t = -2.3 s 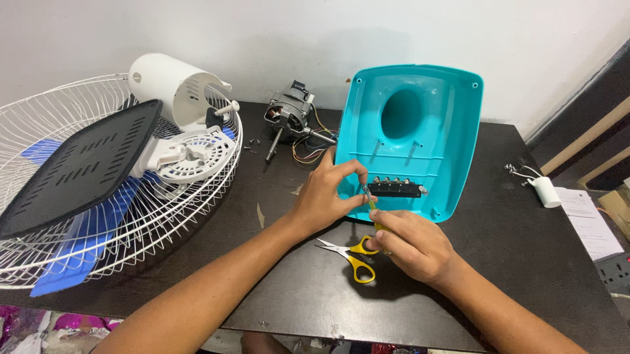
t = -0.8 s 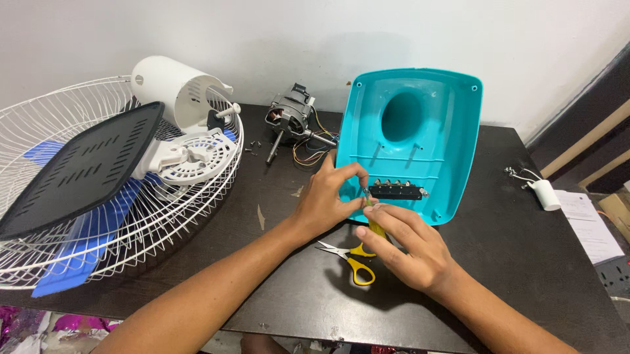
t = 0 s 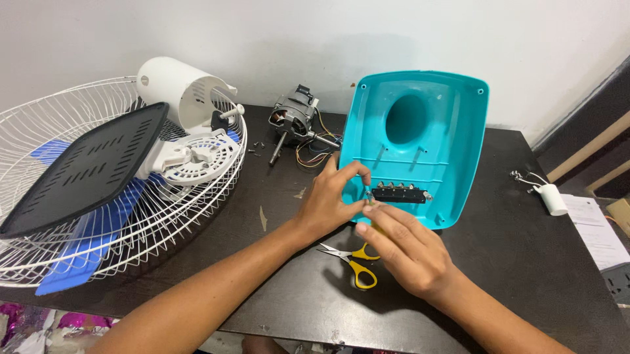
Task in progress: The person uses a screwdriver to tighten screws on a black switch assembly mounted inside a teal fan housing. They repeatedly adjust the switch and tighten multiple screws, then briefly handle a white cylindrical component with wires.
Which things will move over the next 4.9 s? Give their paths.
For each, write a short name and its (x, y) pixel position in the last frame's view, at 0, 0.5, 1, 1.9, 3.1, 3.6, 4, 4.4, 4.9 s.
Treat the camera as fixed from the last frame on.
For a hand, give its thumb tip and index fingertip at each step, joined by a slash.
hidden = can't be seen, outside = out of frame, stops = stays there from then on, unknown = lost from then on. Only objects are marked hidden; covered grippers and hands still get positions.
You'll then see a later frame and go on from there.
right hand: (374, 234)/(365, 220) (371, 242)/(369, 229) (369, 237)/(375, 227) (389, 227)/(379, 223) (382, 226)/(378, 221) (393, 238)/(374, 229) (378, 232)/(374, 225) (374, 241)/(366, 230) (375, 247)/(367, 237)

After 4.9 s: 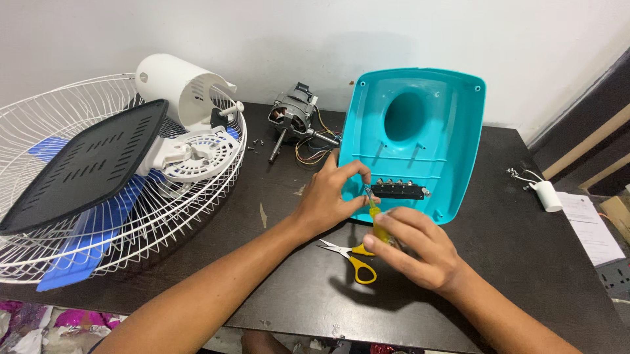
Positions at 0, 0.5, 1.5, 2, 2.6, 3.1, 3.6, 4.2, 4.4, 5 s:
yellow-handled screwdriver: (377, 219) (381, 219) (386, 217) (389, 219) (399, 216) hidden hidden hidden (402, 213) (427, 204)
black switch assembly: (399, 191) (400, 190) (400, 190) (399, 190) (400, 191) (405, 187) (411, 189) stops
left hand: (375, 202)/(366, 180) (370, 202)/(365, 180) (370, 202)/(366, 180) (371, 203)/(365, 181) (375, 204)/(368, 180) (379, 205)/(374, 176) (375, 208)/(382, 174) (375, 208)/(383, 175) (376, 207)/(383, 175) (378, 207)/(376, 180)
right hand: (376, 244)/(367, 234) (381, 242)/(366, 232) (381, 239)/(375, 227) (373, 227)/(379, 223) (386, 218)/(385, 219) (380, 206)/(389, 192) (380, 203)/(388, 193) (381, 200)/(387, 193) (381, 202)/(387, 188) (382, 208)/(384, 194)

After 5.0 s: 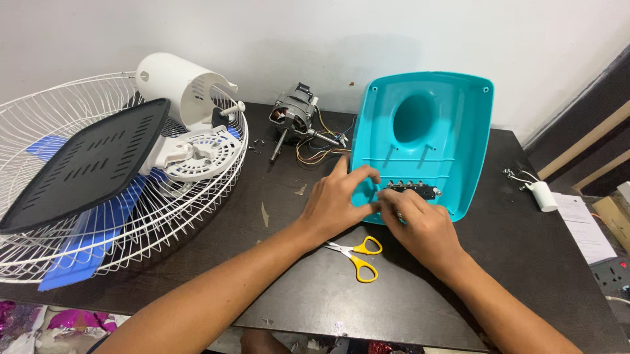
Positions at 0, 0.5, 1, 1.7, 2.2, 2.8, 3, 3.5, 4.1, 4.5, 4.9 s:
yellow-handled screwdriver: (426, 204) (446, 197) (433, 196) (434, 195) hidden hidden hidden hidden hidden (418, 223) (421, 233)
black switch assembly: (411, 190) (404, 191) (404, 190) (404, 190) (404, 189) (397, 186) (397, 186) (408, 187) (412, 190) (412, 191) (410, 195)
right hand: (381, 208)/(383, 195) (420, 180)/(425, 172) (411, 186)/(415, 174) (413, 186)/(415, 174) (412, 187)/(415, 174) (388, 201)/(391, 190) (388, 201)/(388, 190) (391, 201)/(385, 190) (387, 198)/(384, 192) (390, 201)/(398, 192) (379, 237)/(379, 236)

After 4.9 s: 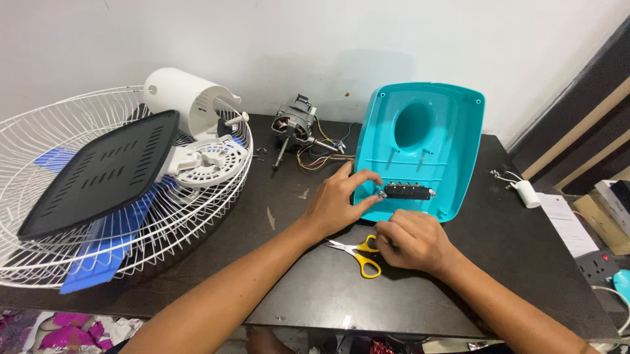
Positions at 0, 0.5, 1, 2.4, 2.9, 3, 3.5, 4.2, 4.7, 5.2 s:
teal fan base housing: (418, 152) (413, 155) (404, 159) (354, 119) (361, 118) (358, 119) (361, 120) (370, 121) stops
yellow-handled screwdriver: (420, 226) (424, 237) (434, 228) (390, 194) (378, 184) (379, 183) (382, 185) (384, 188) (380, 189) (371, 187)
black switch assembly: (408, 192) (403, 193) (397, 196) (358, 154) (357, 154) (358, 154) (362, 155) stops
left hand: (380, 201)/(379, 183) (373, 194)/(365, 138) (359, 175)/(360, 170) (332, 157)/(324, 147) (336, 159)/(324, 137) (337, 160)/(323, 135) (344, 166)/(325, 133) (353, 169)/(332, 138) stops
right hand: (381, 232)/(382, 230) (414, 223)/(407, 217) (447, 203)/(433, 215) (393, 203)/(396, 189) (378, 191)/(383, 180) (376, 189)/(382, 177) (377, 189)/(383, 181) (379, 190)/(387, 185) (381, 193)/(386, 191) (374, 190)/(382, 187)

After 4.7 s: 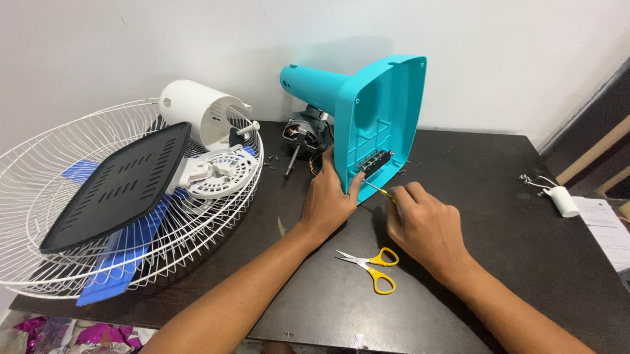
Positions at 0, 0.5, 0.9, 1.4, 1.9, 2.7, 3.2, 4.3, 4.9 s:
left hand: (361, 176)/(337, 144) (360, 175)/(337, 141) (358, 176)/(338, 141) (362, 183)/(341, 140) stops

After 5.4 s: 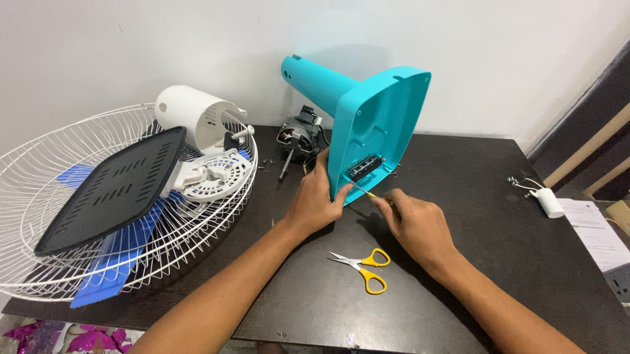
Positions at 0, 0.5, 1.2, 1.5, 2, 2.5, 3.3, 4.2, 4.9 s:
teal fan base housing: (376, 133) (379, 132) (383, 133) (380, 134) (381, 133) (382, 134) (392, 140) (411, 168) (399, 168)
yellow-handled screwdriver: (374, 197) (377, 201) (383, 203) (378, 201) (383, 207) (385, 208) (406, 193) (488, 178) hidden
black switch assembly: (365, 168) (368, 169) (370, 169) (367, 169) (366, 169) (368, 169) (375, 174) (397, 207) (392, 209)
left hand: (350, 186)/(332, 144) (350, 187)/(333, 143) (354, 188)/(336, 144) (350, 187)/(334, 145) (350, 187)/(335, 146) (351, 186)/(337, 146) (354, 191)/(343, 150) (368, 215)/(360, 162) (369, 214)/(328, 133)
right hand: (375, 204)/(388, 205) (375, 207)/(389, 208) (381, 210)/(391, 201) (374, 210)/(388, 205) (372, 208)/(383, 209) (374, 205)/(380, 212) (401, 196)/(408, 190) (472, 165)/(470, 178) (453, 184)/(461, 186)

